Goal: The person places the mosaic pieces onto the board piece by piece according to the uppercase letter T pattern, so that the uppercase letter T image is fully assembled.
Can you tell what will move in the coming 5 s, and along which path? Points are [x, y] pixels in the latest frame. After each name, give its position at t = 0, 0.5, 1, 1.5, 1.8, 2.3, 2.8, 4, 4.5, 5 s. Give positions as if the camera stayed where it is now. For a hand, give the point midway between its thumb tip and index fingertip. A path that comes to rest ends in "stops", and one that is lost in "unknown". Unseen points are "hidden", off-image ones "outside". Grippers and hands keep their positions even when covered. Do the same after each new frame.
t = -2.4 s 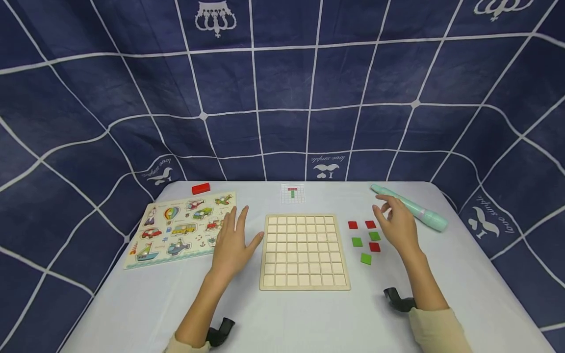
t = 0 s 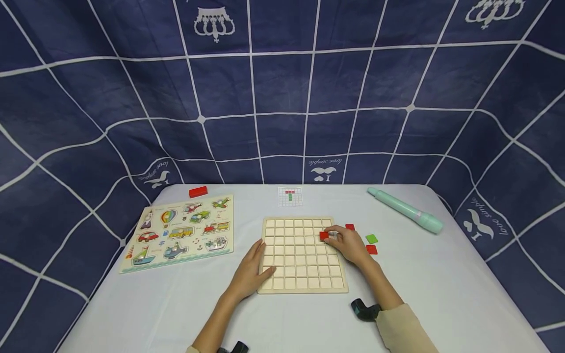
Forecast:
red square tile: [324, 235] [310, 230] stops
red square tile: [350, 227] [350, 227] [350, 227] [350, 227] [350, 227] [349, 227] [350, 227] [303, 234] [299, 231] [299, 231]
right hand: [323, 238] [307, 233] [306, 232] [323, 230] [347, 228] [350, 228] [350, 230] [301, 237] [296, 233] [296, 234]

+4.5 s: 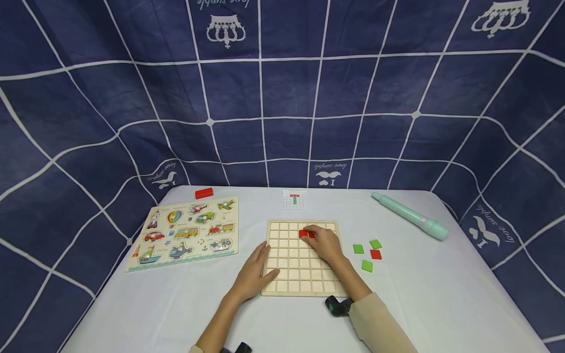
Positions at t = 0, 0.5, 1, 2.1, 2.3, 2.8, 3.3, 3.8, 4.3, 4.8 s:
red square tile: [376, 254] [376, 254] [376, 254] [376, 253] [375, 253] [376, 254] [375, 254] [345, 248] [304, 240] [293, 233]
right hand: [300, 235] [301, 236] [319, 243] [378, 257] [379, 257] [379, 259] [378, 258] [343, 251] [302, 244] [291, 235]

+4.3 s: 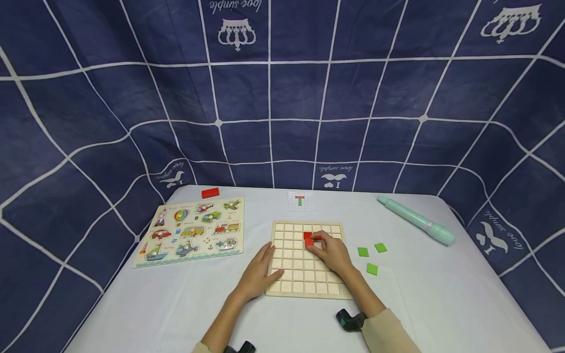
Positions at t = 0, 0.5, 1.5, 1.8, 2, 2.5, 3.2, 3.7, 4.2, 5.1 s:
red square tile: [309, 241] [299, 234] stops
green square tile: [363, 252] [363, 252] [363, 252] [363, 252] [363, 252] [363, 252] [363, 252] [363, 252] [356, 250] [311, 243]
right hand: [307, 245] [296, 236] [296, 238] [305, 241] [317, 244] [358, 247] [365, 253] [365, 255] [357, 254] [310, 246]

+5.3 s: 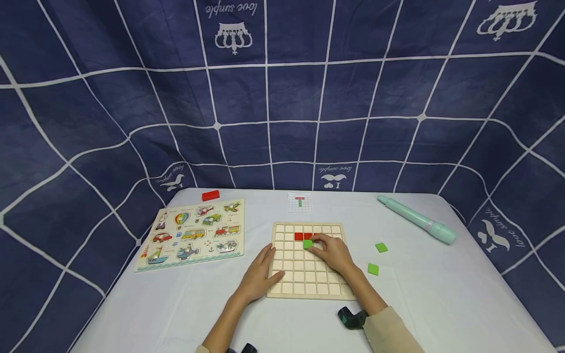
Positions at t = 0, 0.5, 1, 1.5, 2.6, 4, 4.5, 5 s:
green square tile: [381, 247] [381, 247] [381, 247] [381, 247] [381, 247] [325, 253] [310, 254] [309, 254]
right hand: [307, 247] [308, 248] [308, 248] [336, 249] [381, 250] [323, 257] [306, 257] [306, 258]

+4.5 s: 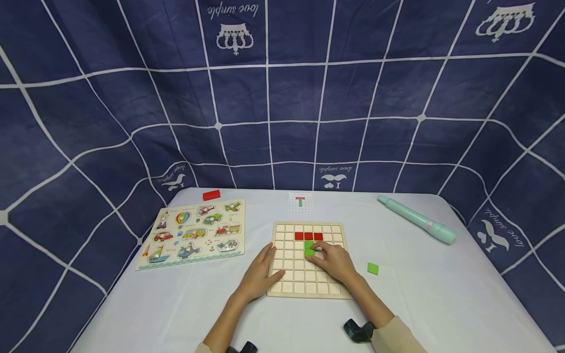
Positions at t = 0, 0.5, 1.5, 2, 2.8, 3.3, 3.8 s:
green square tile: [373, 269] [373, 269] [373, 269] [373, 269] [373, 267] [362, 264] hidden
right hand: [307, 257] [306, 257] [324, 261] [365, 268] [370, 271] [357, 268] unknown

